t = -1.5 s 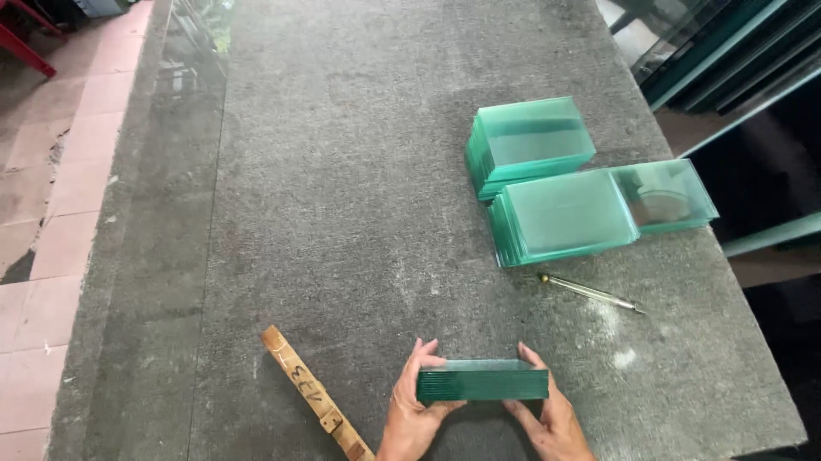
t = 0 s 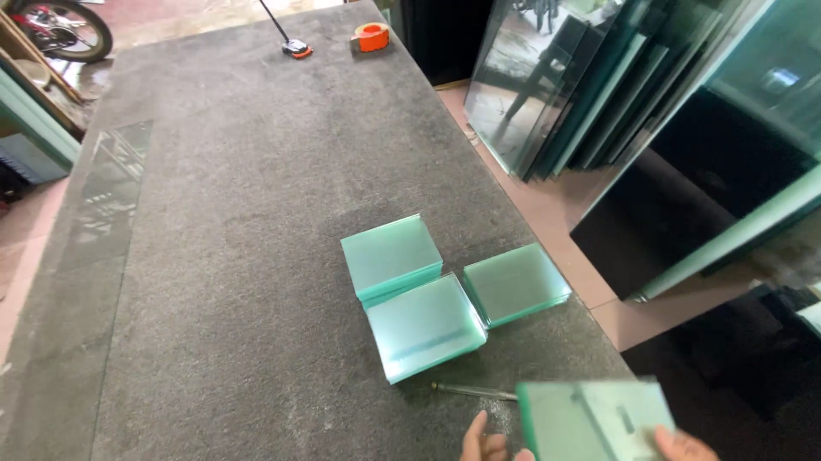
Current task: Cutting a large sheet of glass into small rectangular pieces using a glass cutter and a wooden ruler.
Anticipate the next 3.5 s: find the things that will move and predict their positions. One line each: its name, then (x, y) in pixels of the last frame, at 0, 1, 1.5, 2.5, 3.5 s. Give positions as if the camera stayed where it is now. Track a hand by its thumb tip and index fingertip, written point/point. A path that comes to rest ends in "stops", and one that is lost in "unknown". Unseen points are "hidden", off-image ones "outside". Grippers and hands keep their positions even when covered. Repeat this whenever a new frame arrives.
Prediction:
stack of small glass rectangles: (595, 423) (531, 261) (525, 261) (529, 246) (529, 246)
left hand: (525, 442)/(481, 414) (527, 266)/(460, 272) (511, 277)/(457, 281) (519, 252)/(461, 261) (553, 300)/(526, 217)
right hand: (662, 441)/(645, 431) (555, 258)/(548, 267) (561, 242)/(570, 236) (548, 229)/(553, 218) (570, 295)/(525, 231)

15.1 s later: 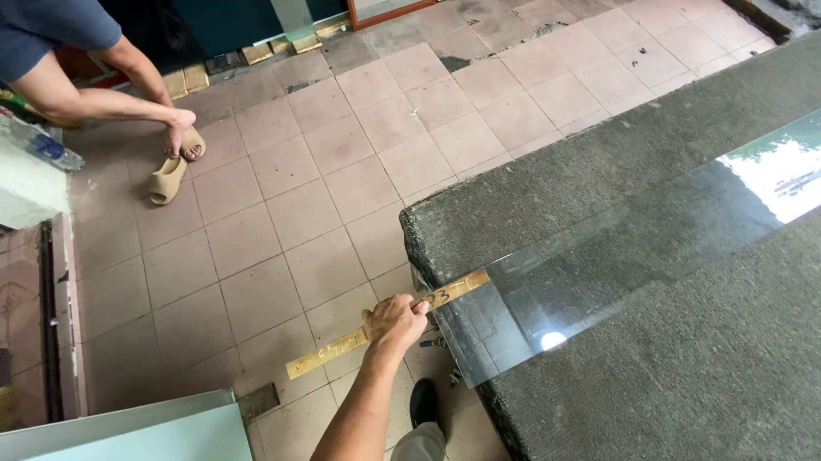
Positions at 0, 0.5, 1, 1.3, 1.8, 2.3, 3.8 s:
metal glass cutter: hidden hidden (629, 383) (589, 346) (597, 326) (562, 264) (530, 275)
left hand: (423, 304)/(413, 312) (425, 298)/(412, 310) (429, 298)/(415, 308) (430, 296)/(419, 309) (438, 296)/(419, 308) stops

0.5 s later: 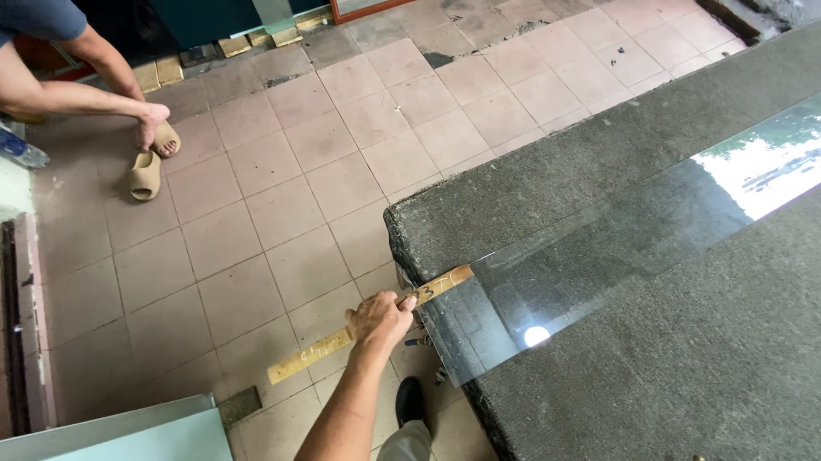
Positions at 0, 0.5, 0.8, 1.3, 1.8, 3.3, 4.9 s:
wooden ruler: (371, 325) (377, 320) (379, 321) (380, 319) (376, 318) (380, 317) (370, 370)
metal glass cutter: hidden (611, 377) (574, 342) (581, 323) (547, 261) (515, 273) hidden
left hand: (411, 298)/(398, 310) (414, 297)/(400, 308) (416, 295)/(404, 308) (423, 295)/(405, 308) (422, 292)/(404, 306) (424, 290)/(406, 303) (391, 349)/(388, 353)

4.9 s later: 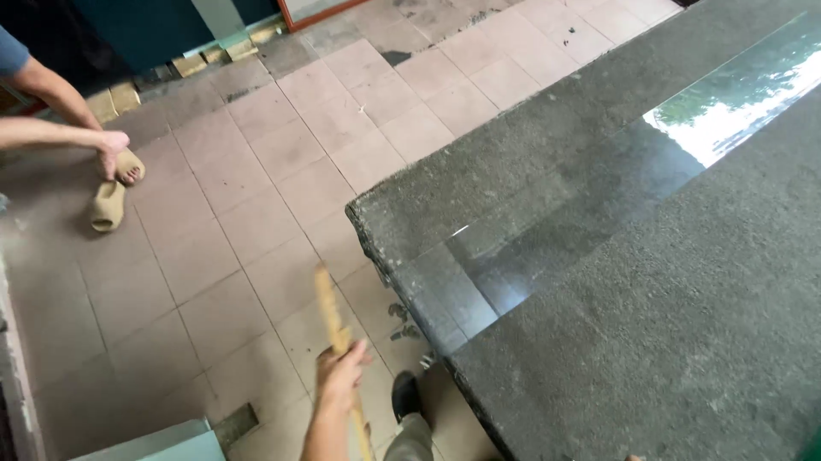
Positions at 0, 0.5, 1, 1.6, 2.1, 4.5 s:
wooden ruler: (345, 365) (553, 381) (343, 339) (352, 317) (353, 317) (352, 350)
metal glass cutter: hidden hidden hidden (482, 257) (475, 254) (627, 407)
small glass rectangle: hidden (573, 385) (589, 390) stops
left hand: (363, 342)/(362, 346) (566, 382)/(555, 365) (387, 296)/(378, 319) (394, 281)/(376, 304) (396, 282)/(379, 304) (396, 307)/(390, 333)

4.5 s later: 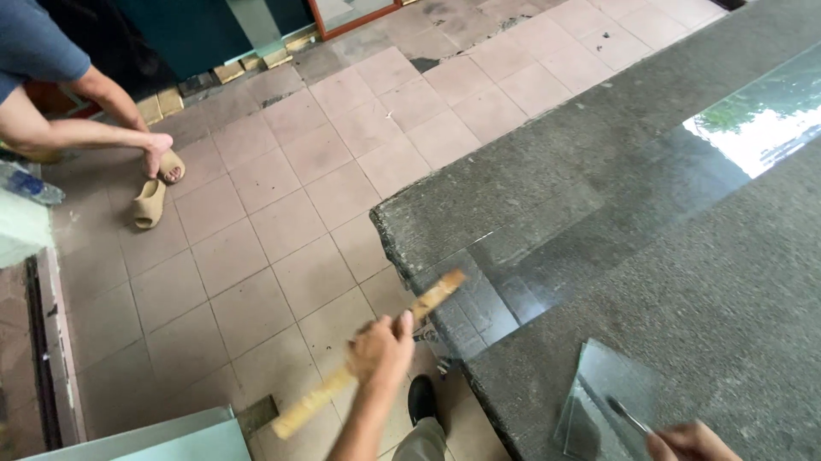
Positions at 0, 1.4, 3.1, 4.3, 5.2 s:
wooden ruler: (368, 355) (373, 342) (583, 403) (374, 315) (418, 404)
metal glass cutter: (645, 430) (500, 288) hidden (496, 257) (563, 363)
left hand: (412, 315)/(405, 341) (417, 308)/(400, 328) (599, 408)/(578, 394) (413, 284)/(398, 304) (462, 374)/(444, 390)
right hand: (633, 440)/(644, 442) (478, 282)/(490, 286) unknown

